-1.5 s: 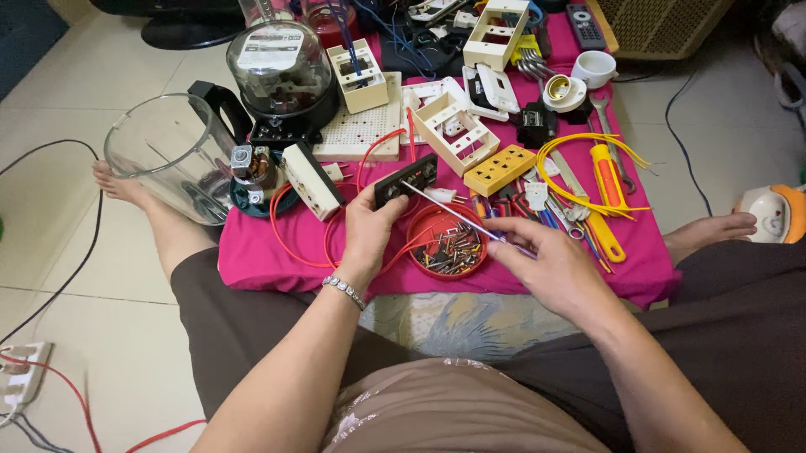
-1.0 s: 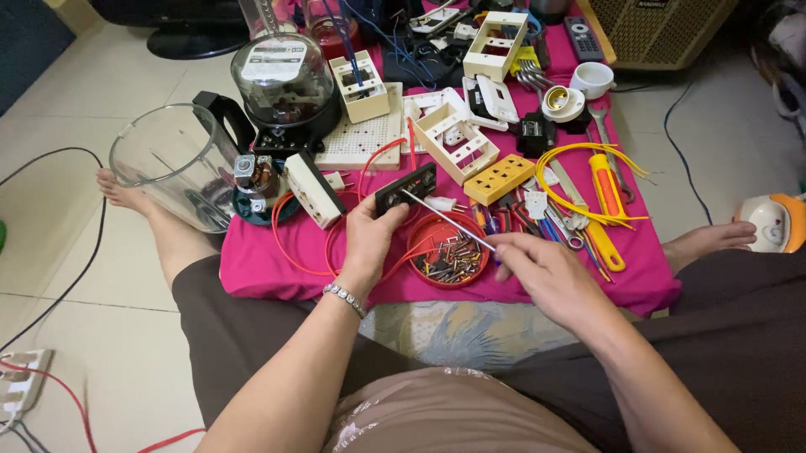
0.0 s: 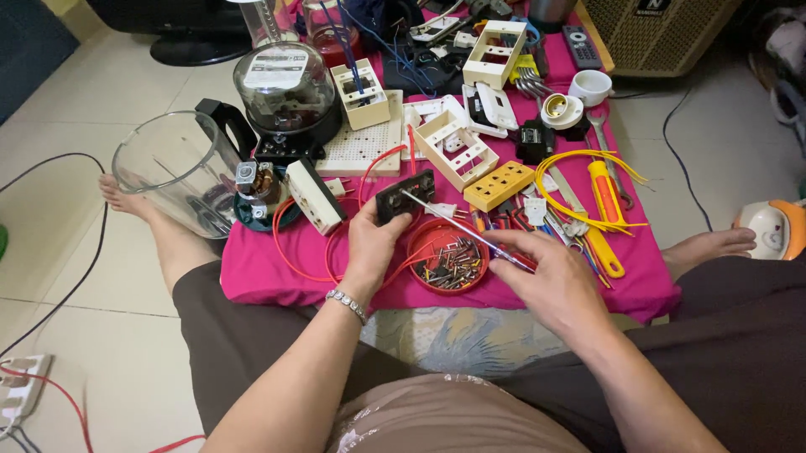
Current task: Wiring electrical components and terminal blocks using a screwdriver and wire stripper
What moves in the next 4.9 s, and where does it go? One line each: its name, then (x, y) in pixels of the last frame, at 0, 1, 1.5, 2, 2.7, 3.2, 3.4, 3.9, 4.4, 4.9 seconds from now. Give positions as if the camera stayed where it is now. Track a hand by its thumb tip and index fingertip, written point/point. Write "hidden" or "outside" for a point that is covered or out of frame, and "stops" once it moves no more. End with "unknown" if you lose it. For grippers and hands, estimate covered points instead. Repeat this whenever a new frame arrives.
black socket block: (405, 195) (399, 189) (398, 186) (400, 178) stops
long screwdriver with purple-red handle: (479, 238) (473, 250) (474, 249) (477, 249) (472, 253) (475, 254) (474, 254) (470, 264) (474, 259) (475, 254)
left hand: (412, 218)/(403, 201) (391, 201)/(387, 193) (393, 201)/(388, 190) (400, 205)/(391, 190) (400, 205)/(391, 191) (399, 206)/(390, 191) (399, 206)/(390, 192) (400, 202)/(393, 192) stops
right hand: (496, 276)/(488, 242) (491, 272)/(482, 256) (492, 270)/(481, 253) (491, 263)/(482, 254) (486, 258)/(475, 250) (482, 275)/(475, 252) (482, 277)/(476, 253) (475, 262)/(466, 252) (478, 280)/(463, 252) (484, 282)/(477, 254)

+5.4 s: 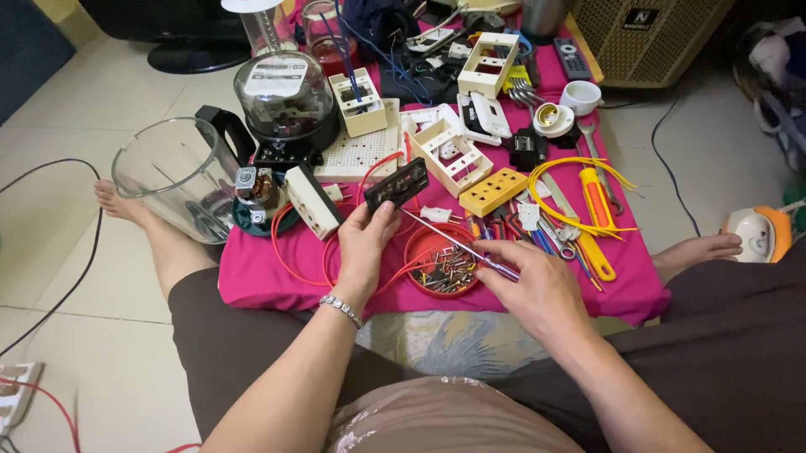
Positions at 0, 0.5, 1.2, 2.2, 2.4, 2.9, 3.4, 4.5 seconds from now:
left hand: (390, 203)/(387, 196) (388, 200)/(385, 193) (385, 201)/(382, 195) (362, 196)/(377, 196) (363, 197)/(377, 199) (367, 196)/(380, 197) stops
right hand: (484, 279)/(477, 249) (482, 268)/(484, 233) (486, 267)/(483, 242) (492, 267)/(487, 235) (497, 264)/(488, 243) (493, 269)/(487, 239) (489, 270)/(485, 239) (493, 276)/(486, 249)

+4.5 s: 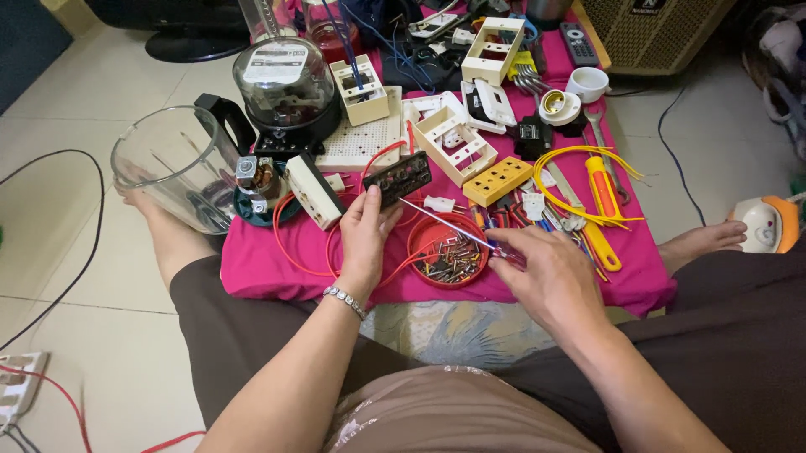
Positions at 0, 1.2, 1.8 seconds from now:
black socket block: (398, 179) (404, 167) (432, 171)
long screwdriver with purple-red handle: (474, 238) (539, 199) (555, 220)
left hand: (373, 186)/(384, 184) (372, 180)/(389, 182) (441, 201)/(430, 191)
right hand: (496, 267)/(489, 239) (530, 209)/(540, 192) (431, 193)/(455, 184)

